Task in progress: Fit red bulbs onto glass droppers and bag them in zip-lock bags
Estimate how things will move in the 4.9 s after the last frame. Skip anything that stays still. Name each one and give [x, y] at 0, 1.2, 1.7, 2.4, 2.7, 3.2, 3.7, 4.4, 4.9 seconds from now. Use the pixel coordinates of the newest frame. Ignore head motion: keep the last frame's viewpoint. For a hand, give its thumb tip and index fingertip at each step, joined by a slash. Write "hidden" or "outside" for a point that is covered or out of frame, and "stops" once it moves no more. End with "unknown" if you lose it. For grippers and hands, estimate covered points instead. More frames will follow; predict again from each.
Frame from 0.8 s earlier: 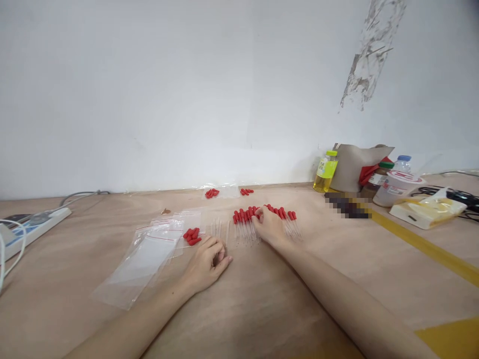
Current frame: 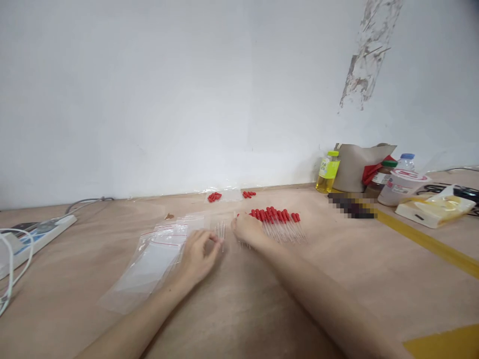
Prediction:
red rubber bulb: hidden [231, 261] [234, 256] [238, 266] [238, 271] [249, 234] [251, 215] hidden hidden
glass dropper tube: hidden [258, 245] [251, 254] [250, 262] [250, 268] [261, 245] hidden hidden hidden
left hand: [219, 239]/[216, 244] [239, 261]/[239, 263] [237, 256]/[239, 258] [243, 266]/[245, 272] [243, 272]/[247, 275] [231, 257]/[233, 246] [230, 258]/[221, 265] [194, 236]/[195, 235] [190, 234]/[191, 225]
right hand: [235, 221]/[238, 225] [267, 246]/[262, 248] [260, 256]/[256, 259] [259, 260]/[253, 266] [255, 265]/[255, 276] [262, 247]/[265, 255] [251, 222]/[255, 229] [222, 236]/[228, 222] unknown

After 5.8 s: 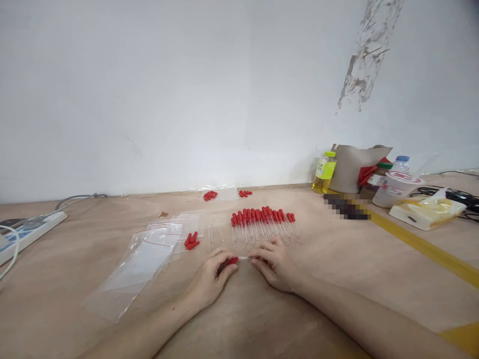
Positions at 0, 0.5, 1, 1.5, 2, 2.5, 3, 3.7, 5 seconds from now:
red rubber bulb: [232, 260] [235, 268] [235, 274] [235, 256] [228, 214] [230, 220] stops
glass dropper tube: [246, 258] [246, 264] [245, 272] [250, 257] [234, 235] [230, 241] [230, 239] stops
red rubber bulb: hidden hidden hidden hidden hidden hidden [181, 235] [221, 249] [232, 269]
glass dropper tube: hidden hidden hidden hidden hidden hidden hidden [255, 242] [243, 265]
left hand: [236, 264]/[240, 262] [238, 269]/[242, 276] [239, 276]/[242, 281] [228, 259]/[234, 250] [227, 265]/[215, 275] [221, 259]/[209, 270] [188, 233]/[185, 234] [220, 250]/[223, 251] [232, 271]/[238, 274]
right hand: [255, 260]/[247, 259] [255, 261]/[244, 263] [251, 271]/[253, 281] [257, 259]/[253, 265] [232, 224]/[236, 231] [230, 226]/[234, 228] [220, 228]/[219, 220] [260, 245]/[255, 248] [253, 261]/[248, 266]

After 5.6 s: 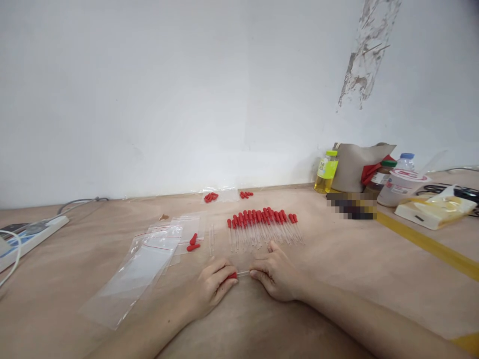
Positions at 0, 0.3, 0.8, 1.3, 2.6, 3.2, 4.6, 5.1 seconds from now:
red rubber bulb: [233, 275] [232, 278] [238, 243] [230, 219] hidden hidden hidden hidden
glass dropper tube: [245, 272] [242, 275] [252, 256] [233, 238] hidden hidden hidden hidden
red rubber bulb: hidden hidden hidden [193, 245] [190, 233] [227, 263] [229, 277] [229, 262]
glass dropper tube: hidden hidden hidden hidden hidden [248, 255] [242, 273] [244, 266]
left hand: [233, 278]/[239, 281] [234, 280]/[241, 280] [220, 258]/[222, 248] [205, 244]/[202, 242] [195, 230]/[195, 222] [233, 267]/[231, 267] [236, 278]/[238, 280] [225, 262]/[229, 255]
right hand: [255, 272]/[259, 281] [252, 275]/[257, 284] [259, 259]/[260, 268] [234, 230]/[236, 235] unknown

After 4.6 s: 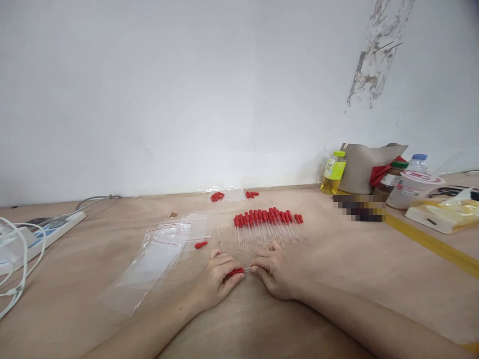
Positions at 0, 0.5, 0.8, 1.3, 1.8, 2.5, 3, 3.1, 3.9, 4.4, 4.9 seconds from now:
red rubber bulb: [237, 271] [236, 258] [246, 225] [230, 222] stops
glass dropper tube: [249, 269] [250, 262] [252, 238] [231, 240] [232, 239] [233, 238] [233, 238] [233, 238] [233, 238] [233, 238] hidden
red rubber bulb: [201, 244] [201, 244] [201, 245] [202, 243] [201, 239] [236, 262] [236, 260] [235, 260] [237, 270] [237, 260] [236, 242]
glass dropper tube: [220, 235] [220, 235] [220, 235] [220, 235] [233, 242] [255, 253] [250, 258] [249, 259] [249, 267] [246, 261] [248, 256]
left hand: [243, 273]/[245, 276] [232, 258]/[236, 252] [210, 246]/[209, 240] [205, 243]/[206, 245] [204, 241]/[206, 236] [240, 263]/[243, 263] [241, 263]/[242, 264] [240, 263]/[242, 264] [242, 272]/[242, 276] [238, 263]/[244, 263] [244, 246]/[241, 247]
right hand: [256, 267]/[257, 276] [259, 264]/[256, 269] [252, 235]/[254, 245] [229, 231]/[234, 234] [218, 236]/[221, 227] [265, 255]/[259, 256] [261, 263]/[257, 264] [261, 263]/[256, 265] [259, 263]/[259, 271] [255, 262]/[257, 270] [253, 265]/[249, 261]

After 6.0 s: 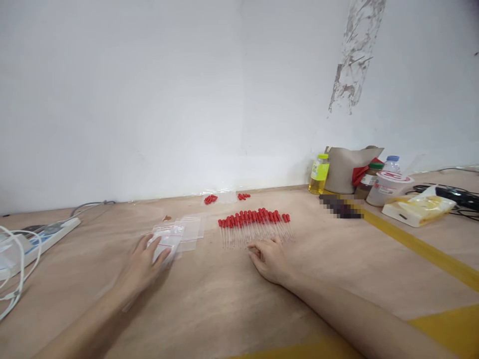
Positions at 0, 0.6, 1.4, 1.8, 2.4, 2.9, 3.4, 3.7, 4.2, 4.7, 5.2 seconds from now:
clear zip-lock bag: [156, 253] [145, 267] [233, 273] [230, 272] [235, 273] [240, 270] stops
glass dropper with red bulb: hidden hidden hidden hidden hidden [272, 219] [273, 214] [284, 239] [258, 262] [245, 266] [245, 266]
left hand: [169, 248]/[164, 239] [145, 265]/[148, 255] [240, 287]/[245, 262] [241, 285]/[242, 254] [221, 289]/[231, 268] [222, 289]/[231, 268] [219, 290]/[229, 268] [219, 292]/[229, 267] [219, 293]/[226, 263] [221, 294]/[231, 267] [219, 292]/[231, 267]
right hand: [253, 252]/[249, 250] [255, 251]/[250, 249] [264, 274]/[258, 267] [265, 315]/[245, 286] [273, 313]/[249, 285] [268, 212]/[268, 214] [271, 199]/[272, 204] [290, 220]/[293, 227] [271, 261]/[272, 258] [270, 256]/[268, 258] [281, 218]/[287, 218]

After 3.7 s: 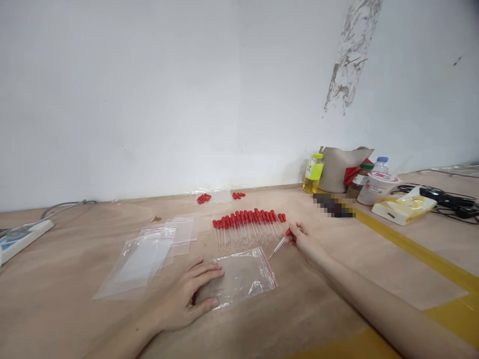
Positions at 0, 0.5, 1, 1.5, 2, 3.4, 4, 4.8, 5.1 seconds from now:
glass dropper with red bulb: [283, 241] [257, 267] [243, 271] stops
glass dropper with red bulb: [285, 225] [285, 225] [285, 225] [284, 225] [288, 224] [291, 239] [278, 255] [256, 271] [260, 275]
right hand: [288, 221]/[290, 228] [270, 264]/[270, 261] [269, 258]/[266, 260] [277, 218]/[283, 218] [283, 211]/[286, 216] [299, 220]/[300, 223] [285, 243]/[288, 244] [272, 263]/[265, 248] [284, 221]/[287, 219]

